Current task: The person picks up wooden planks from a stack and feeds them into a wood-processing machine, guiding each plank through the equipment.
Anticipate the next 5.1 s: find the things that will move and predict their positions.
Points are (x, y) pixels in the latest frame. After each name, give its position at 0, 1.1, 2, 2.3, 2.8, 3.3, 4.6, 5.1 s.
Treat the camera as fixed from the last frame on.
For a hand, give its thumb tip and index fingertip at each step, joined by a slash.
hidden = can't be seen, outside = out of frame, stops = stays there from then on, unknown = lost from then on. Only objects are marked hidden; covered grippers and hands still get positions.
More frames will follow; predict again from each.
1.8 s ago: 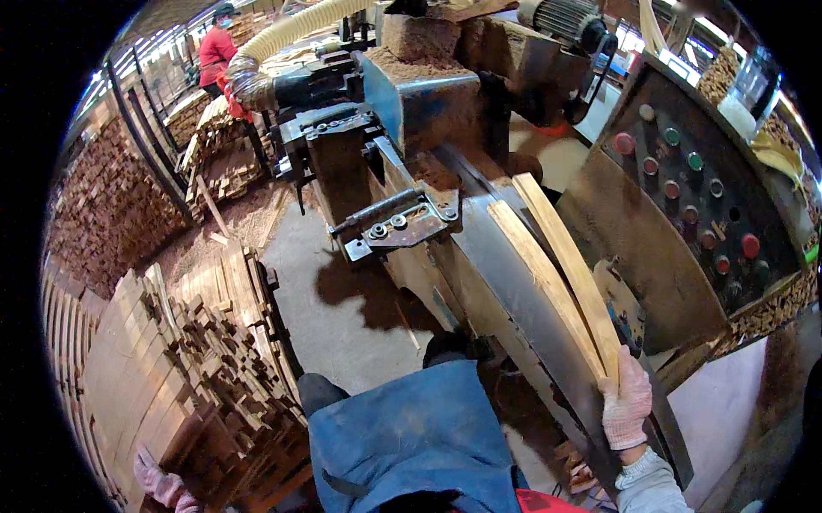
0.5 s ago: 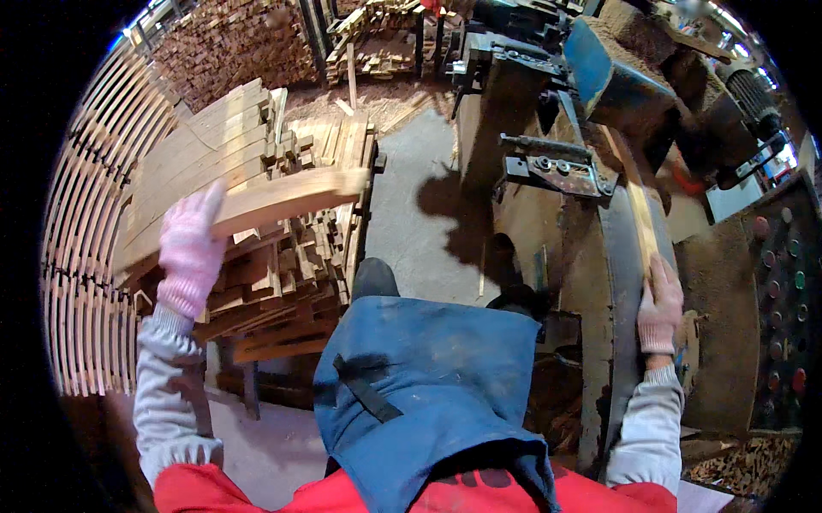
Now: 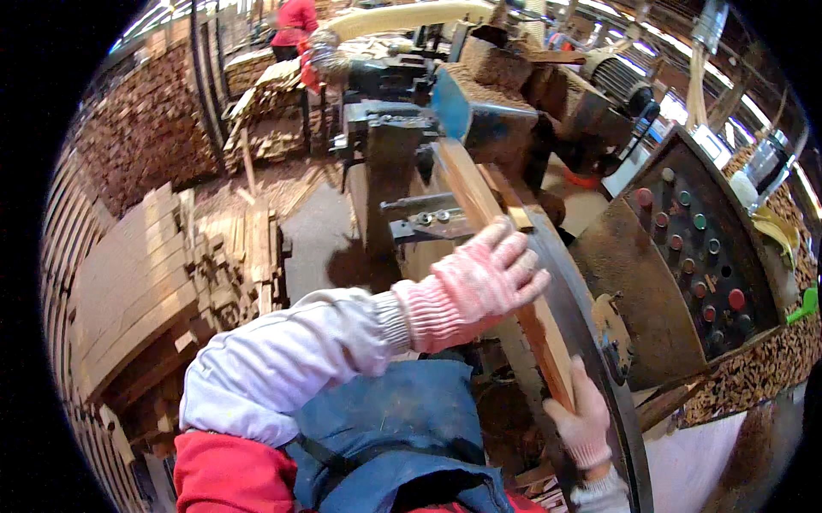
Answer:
curved wooden plank: (509, 263) (559, 261) (530, 177) (530, 177) hidden hidden hidden hidden
curved wooden plank: (139, 348) (135, 343) (423, 214) (581, 328) (546, 142) (558, 300) hidden hidden
curved wooden plank: hidden hidden hidden (563, 324) (516, 205) (497, 179) hidden hidden
curved wooden plank: hidden hidden hidden hidden (128, 326) (127, 338) (579, 322) (541, 165)
curved wooden plank: hidden hidden hidden hidden hidden hidden (555, 310) (515, 203)
left hand: (507, 292)/(539, 272) (140, 366)/(118, 330) (463, 262)/(487, 243) (372, 234)/(399, 189) (136, 350)/(115, 304) (121, 343)/(113, 310) (160, 189)/(150, 181) unknown
right hand: (550, 404)/(578, 361) (577, 402)/(589, 371) (490, 358)/(512, 304) (580, 431)/(605, 397) (539, 239)/(564, 212) (585, 401)/(596, 373) (587, 430)/(613, 398) (539, 270)/(569, 244)

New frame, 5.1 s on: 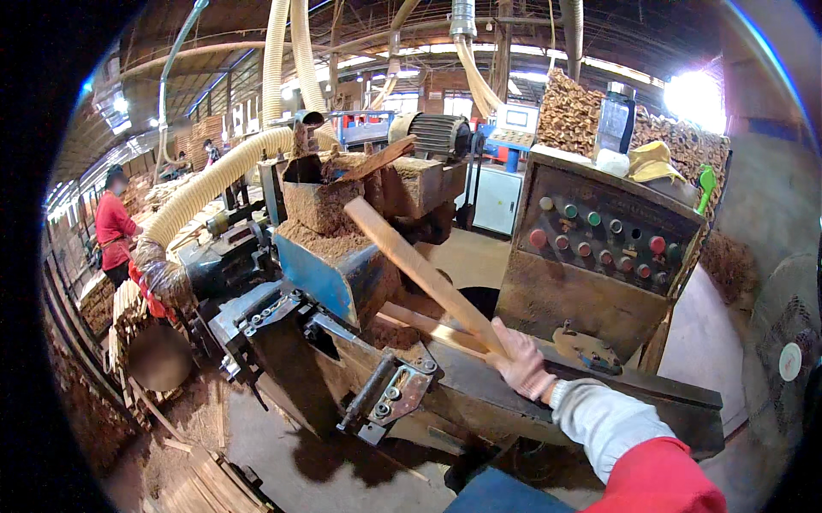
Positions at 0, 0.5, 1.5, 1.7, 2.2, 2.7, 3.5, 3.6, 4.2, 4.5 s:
curved wooden plank: (430, 277) (530, 369) (421, 323) hidden hidden hidden hidden hidden hidden hidden
curved wooden plank: (434, 328) (399, 317) hidden hidden hidden hidden hidden hidden hidden hidden
curved wooden plank: hidden hidden (558, 365) (499, 308) (457, 323) (462, 340) hidden hidden hidden hidden
curved wooden plank: hidden hidden (549, 382) (503, 354) (422, 326) hidden hidden hidden hidden hidden
curved wooden plank: hidden hidden hidden hidden hidden hidden (568, 366) (556, 348) (457, 328) (551, 367)
curved wooden plank: hidden hidden hidden hidden hidden hidden (563, 388) (554, 378) (420, 319) (420, 319)
right hand: (494, 361)/(502, 323) (599, 411)/(591, 393) (616, 414)/(616, 381) (564, 383)/(568, 346) (533, 381)/(533, 346) (517, 367)/(504, 354) (624, 424)/(621, 386) (615, 414)/(616, 377) (537, 389)/(534, 353) (615, 408)/(606, 390)

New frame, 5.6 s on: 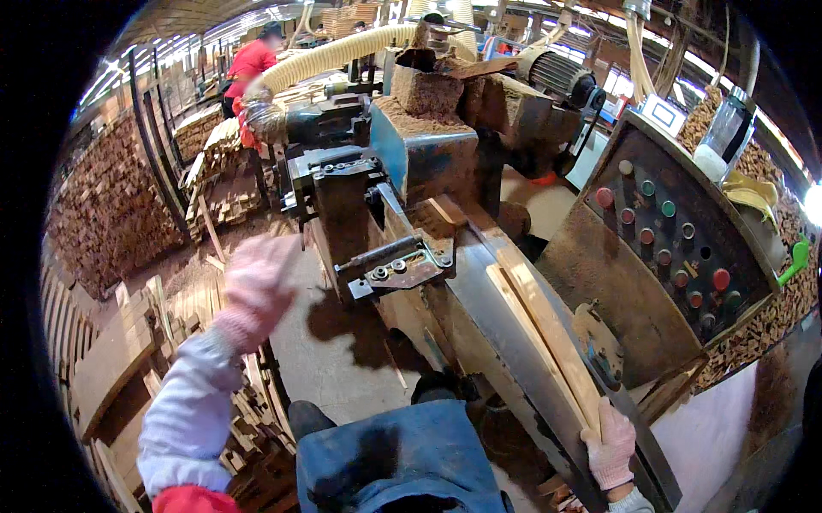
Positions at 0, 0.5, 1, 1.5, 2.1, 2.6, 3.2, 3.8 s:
curved wooden plank: (563, 344) (463, 168) (424, 232) (514, 307) (468, 232) (408, 222) hidden hidden
curved wooden plank: (539, 349) (470, 232) (448, 204) hidden hidden hidden hidden hidden
curved wooden plank: hidden hidden hidden hidden (140, 377) (404, 280) (524, 198) (534, 341)
curved wooden plank: hidden hidden hidden hidden hidden hidden (484, 256) (457, 217)
left hand: (286, 290)/(293, 239) (130, 393)/(109, 358) (110, 390)/(102, 361) (112, 387)/(103, 360) (148, 372)/(147, 347) (331, 270)/(334, 238) (123, 314)/(119, 331) (117, 355)/(102, 329)
right hand: (586, 434)/(607, 396) (504, 270)/(518, 240) (468, 298)/(478, 259) (564, 386)/(567, 361) (497, 272)/(494, 255) (505, 394)/(512, 344) (539, 319)/(561, 284) (579, 428)/(590, 397)

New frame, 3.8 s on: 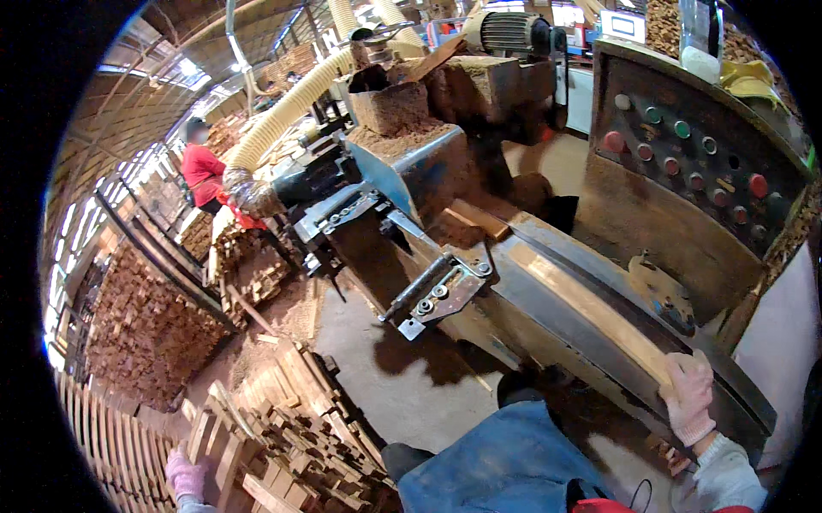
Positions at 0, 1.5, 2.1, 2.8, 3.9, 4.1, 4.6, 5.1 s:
curved wooden plank: hidden (516, 180) (580, 293) (494, 252) hidden hidden hidden hidden
curved wooden plank: hidden (524, 249) (472, 221) hidden hidden hidden hidden hidden
curved wooden plank: hidden (221, 495) (226, 483) (335, 382) (495, 188) (569, 283) (520, 244) hidden
curved wooden plank: hidden hidden hidden hidden (501, 234) (467, 216) hidden hidden
curved wooden plank: hidden hidden (208, 480) (208, 480) (215, 481) (216, 479) (241, 456) (503, 301)
left hand: (205, 464)/(181, 446) (243, 480)/(218, 454) (226, 491)/(209, 477) (378, 374)/(380, 359) (224, 490)/(199, 471) (218, 490)/(202, 476) (245, 458)/(234, 444) (473, 295)/(465, 291)
right hand: (665, 387)/(668, 353) (590, 291)/(599, 247) (660, 367)/(661, 340) (505, 373)/(486, 319) (559, 268)/(564, 228) (636, 356)/(636, 320) (553, 267)/(541, 247) (609, 380)/(604, 331)

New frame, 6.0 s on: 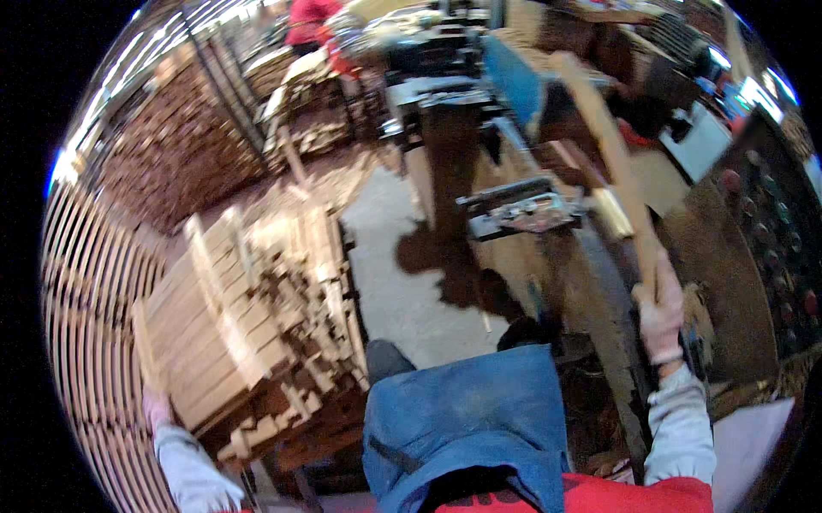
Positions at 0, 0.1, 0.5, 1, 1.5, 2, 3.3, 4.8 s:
curved wooden plank: (616, 167) (632, 224) (635, 257) (612, 218) (612, 218) hidden hidden hidden
curved wooden plank: (149, 366) (145, 359) (171, 378) (273, 296) (661, 324) (643, 106) (630, 222) hidden
curved wooden plank: hidden hidden hidden hidden (643, 326) (611, 197) hidden hidden
curved wooden plank: (224, 301) (224, 301) (224, 301) (224, 301) (224, 301) (214, 298) (501, 192) (693, 260)
left hand: (159, 389)/(147, 381) (159, 388)/(147, 380) (159, 371)/(146, 367) (365, 234)/(321, 213) (407, 262)/(386, 211) (228, 300)/(198, 274) (532, 236)/(484, 206) (215, 408)/(196, 381)
right hand: (644, 295)/(664, 259) (653, 356)/(676, 317) (663, 349)/(665, 329) (553, 299)/(555, 249) (659, 444)/(688, 408) (635, 249)/(665, 218) (559, 350)/(579, 290) (671, 377)/(699, 346)

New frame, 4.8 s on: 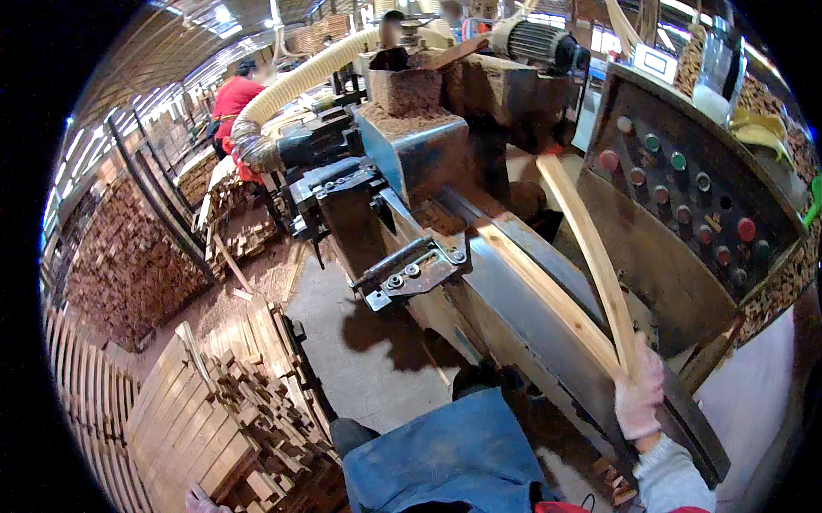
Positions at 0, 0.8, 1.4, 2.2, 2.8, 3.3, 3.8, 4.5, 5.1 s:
curved wooden plank: (596, 256) (566, 313) (487, 252) hidden hidden hidden hidden hidden hidden
curved wooden plank: (552, 295) (457, 209) hidden hidden hidden hidden hidden hidden hidden
curved wooden plank: hidden (214, 489) (281, 387) (561, 218) (546, 303) (499, 251) (443, 244) hidden hidden
curved wooden plank: hidden hidden hidden (530, 277) (466, 212) hidden hidden hidden hidden
curved wooden plank: hidden hidden (198, 478) (198, 478) (198, 478) (214, 459) (370, 290) (603, 203) (530, 258)
left hand: (211, 504)/(189, 481) (214, 509)/(188, 480) (320, 372)/(321, 352) (222, 437)/(197, 405) (187, 485)/(172, 457) (212, 471)/(194, 442) (439, 322)/(443, 306) (164, 355)/(155, 358) (184, 374)/(181, 391)
right hand: (618, 372)/(636, 333) (623, 402)/(621, 372) (485, 339)/(471, 301) (606, 328)/(617, 294) (606, 396)/(612, 358) (561, 312)/(553, 288) (498, 386)/(494, 329) (624, 326)/(640, 295) (592, 356)/(598, 323)

